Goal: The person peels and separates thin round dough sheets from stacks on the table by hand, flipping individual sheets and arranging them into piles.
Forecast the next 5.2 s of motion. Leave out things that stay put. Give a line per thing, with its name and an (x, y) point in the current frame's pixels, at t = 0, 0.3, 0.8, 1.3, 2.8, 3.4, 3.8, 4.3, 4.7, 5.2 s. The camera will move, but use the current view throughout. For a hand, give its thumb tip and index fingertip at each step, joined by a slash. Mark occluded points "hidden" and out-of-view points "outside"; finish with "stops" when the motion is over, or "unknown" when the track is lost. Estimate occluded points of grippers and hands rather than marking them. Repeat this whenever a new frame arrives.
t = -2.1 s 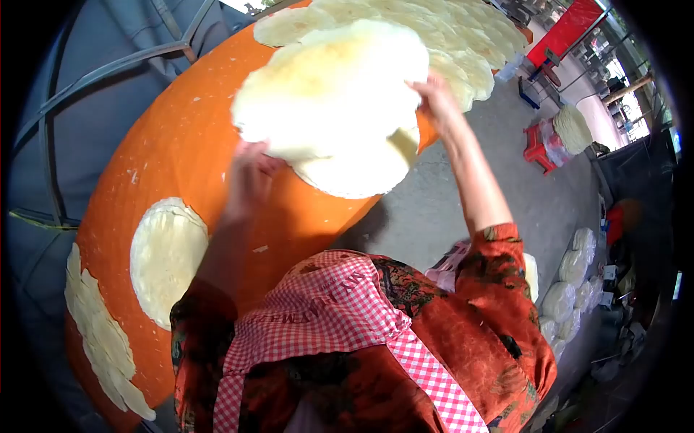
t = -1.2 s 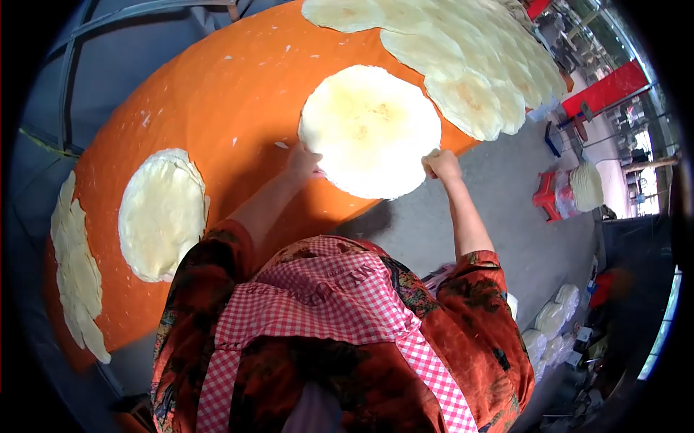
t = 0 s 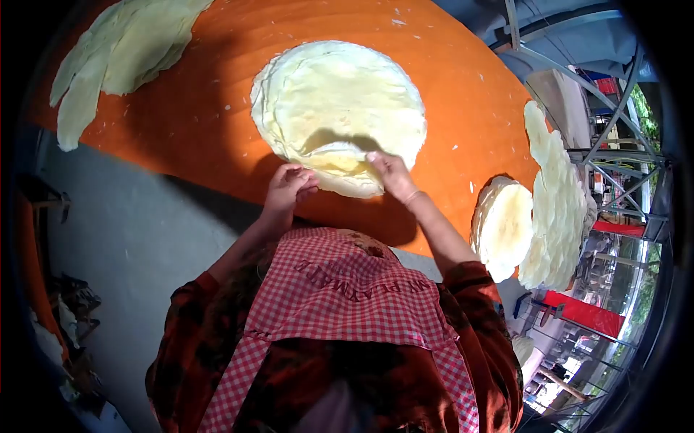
bunch of thin round dough sheets: (340, 114) (340, 112) (342, 112) (341, 108) (390, 95) (407, 45) (341, 109) (420, 70) (345, 107) (345, 106)
left hand: (303, 173)/(303, 168) (315, 165)/(320, 165) (326, 154)/(330, 159) (311, 146)/(315, 149) (301, 108)/(302, 105) (291, 132)/(293, 128) (299, 138)/(295, 124) (266, 119)/(260, 107) (279, 106)/(272, 102) (279, 99)/(280, 99)
right hand: (370, 157)/(368, 158) (369, 146)/(367, 150) (335, 155)/(337, 151) (349, 137)/(348, 133) (445, 70)/(439, 67) (439, 65)/(430, 59) (305, 134)/(313, 129) (449, 28)/(448, 26) (344, 123)/(345, 122) (322, 126)/(320, 115)

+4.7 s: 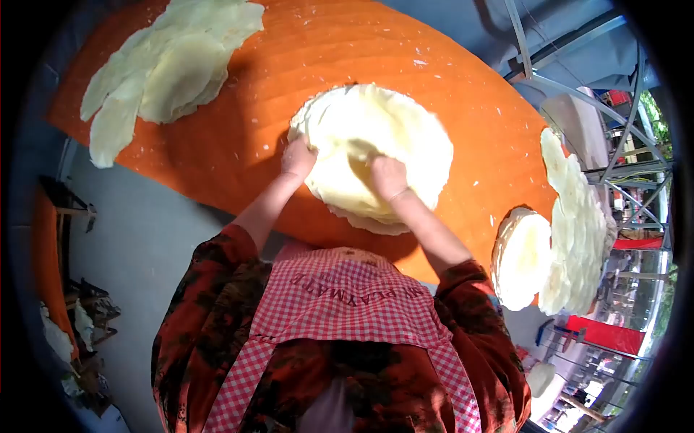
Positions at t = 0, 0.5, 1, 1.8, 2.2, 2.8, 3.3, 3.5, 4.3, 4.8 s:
bunch of thin round dough sheets: (374, 149) (373, 145) (358, 139) (368, 131) (378, 136) (378, 140) stops
left hand: (315, 149)/(309, 145) (316, 143)/(317, 143) (321, 135)/(327, 141) (308, 146)/(304, 146) (302, 121)/(303, 121) (310, 140)/(310, 133) (323, 154)/(321, 157) (327, 148)/(328, 148) (323, 171)/(329, 171) (324, 162)/(336, 168)
right hand: (375, 167)/(376, 166) (355, 170)/(353, 159) (336, 173)/(354, 159) (351, 155)/(351, 150) (392, 139)/(397, 140) (362, 178)/(359, 165) (363, 172)/(362, 159) (325, 186)/(351, 161) (336, 184)/(349, 157) (329, 188)/(349, 163)

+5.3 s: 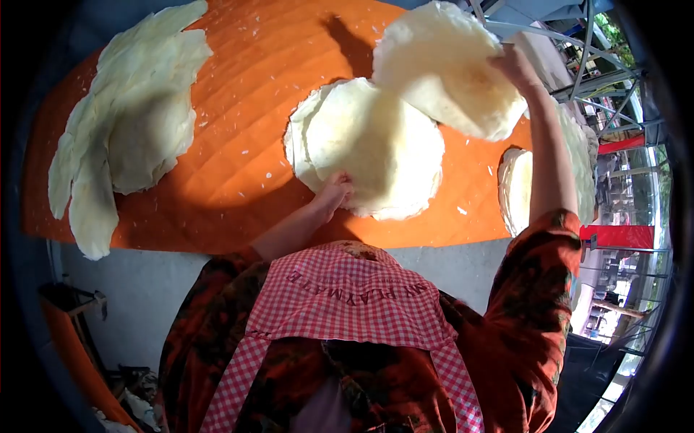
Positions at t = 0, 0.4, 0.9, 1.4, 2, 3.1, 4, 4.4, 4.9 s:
bunch of thin round dough sheets: (447, 71) (384, 130) (448, 40) (377, 137) (371, 138) (397, 128) (402, 92) (342, 132) (332, 130)
left hand: (351, 191)/(354, 178) (331, 177)/(325, 179) (328, 175)/(325, 179) (333, 169)/(331, 174) (331, 168)/(331, 170) (340, 126)/(339, 127) (280, 168)/(279, 169) (284, 167)/(283, 172) (279, 157)/(283, 161)
right hand: (482, 58)/(485, 55) (396, 155)/(392, 153) (465, 99)/(457, 90) (357, 170)/(356, 160) (335, 184)/(349, 164) (410, 156)/(410, 150) (427, 100)/(426, 102) (326, 168)/(325, 166) (291, 181)/(307, 155)

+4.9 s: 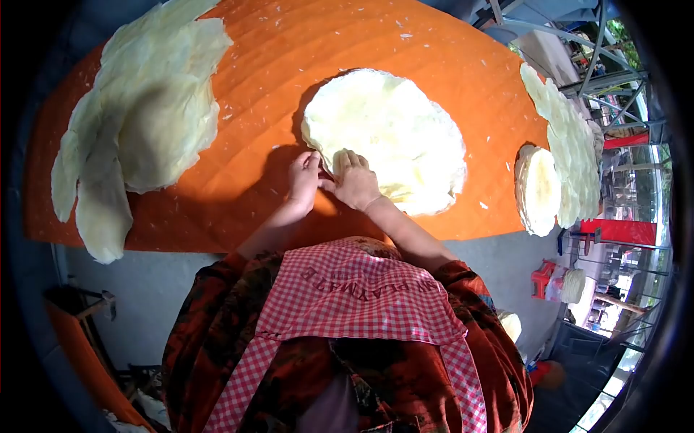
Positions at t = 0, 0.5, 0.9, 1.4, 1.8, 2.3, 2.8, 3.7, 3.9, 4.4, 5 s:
bunch of thin round dough sheets: (374, 128) (375, 129) (377, 130) (378, 129) (388, 130) (503, 66) (385, 134) (391, 115) (371, 145) (379, 150) (385, 154)
left hand: (320, 154)/(323, 158) (336, 153)/(327, 152) (336, 152)/(336, 151) (328, 159)/(331, 153) (330, 161)/(329, 153) (327, 162)/(327, 155) (326, 168)/(327, 167) (320, 142)/(326, 133) (318, 153)/(318, 148) (328, 162)/(326, 151) (321, 161)/(319, 157)
right hand: (332, 178)/(347, 152) (343, 159)/(350, 162) (342, 161)/(349, 160) (338, 161)/(346, 150) (365, 140)/(368, 134) (533, 55)/(532, 53) (356, 162)/(356, 161) (468, 95)/(461, 96) (437, 135)/(430, 137) (432, 138)/(427, 135) (464, 170)/(443, 159)

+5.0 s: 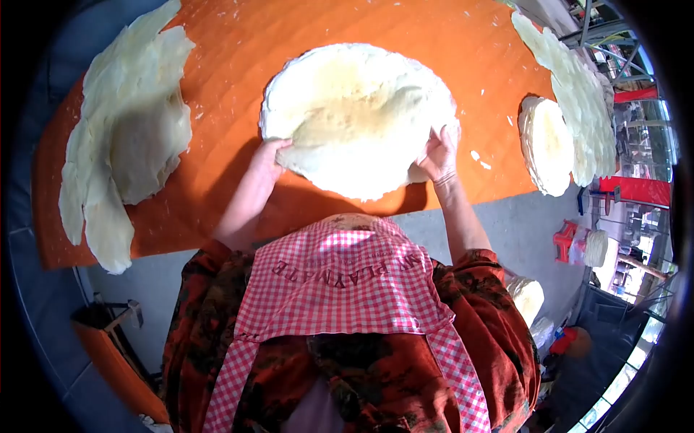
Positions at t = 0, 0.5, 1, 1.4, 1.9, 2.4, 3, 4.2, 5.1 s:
bunch of thin round dough sheets: (355, 121) (355, 120) (354, 120) (353, 119) (352, 120) (352, 121) (353, 121) (340, 127) (351, 127)
left hand: (290, 141)/(290, 136) (291, 145)/(291, 138) (294, 147)/(293, 139) (292, 142)/(294, 138) (290, 143)/(293, 139) (291, 144)/(293, 141) (288, 145)/(292, 141) (291, 170)/(297, 169) (286, 139)/(294, 133)
right hand: (447, 126)/(422, 117) (424, 161)/(429, 158) (402, 153)/(412, 159) (404, 150)/(402, 158) (400, 139)/(405, 136) (388, 176)/(400, 184) (399, 153)/(397, 144) (400, 171)/(391, 167) (417, 142)/(419, 122)

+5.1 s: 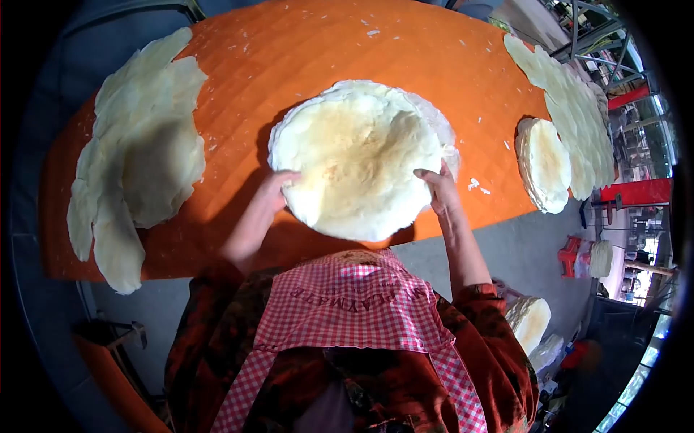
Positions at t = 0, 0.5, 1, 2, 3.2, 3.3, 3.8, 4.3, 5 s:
bunch of thin round dough sheets: (358, 162) (358, 167) (359, 168) (356, 165) (348, 171) (346, 169) (346, 167) (347, 167) (430, 102)
left hand: (298, 174)/(304, 167) (299, 184)/(306, 177) (293, 191)/(298, 183) (286, 193)/(291, 188) (293, 191)/(295, 177) (292, 188)/(293, 177) (287, 183)/(296, 180) (290, 187)/(292, 178) (304, 188)/(300, 181)
right hand: (419, 175)/(421, 155) (415, 174)/(416, 161) (415, 163)/(431, 147) (406, 154)/(405, 144) (294, 200)/(309, 176) (292, 196)/(309, 175) (290, 194)/(305, 183) (299, 189)/(308, 180) (445, 62)/(430, 51)

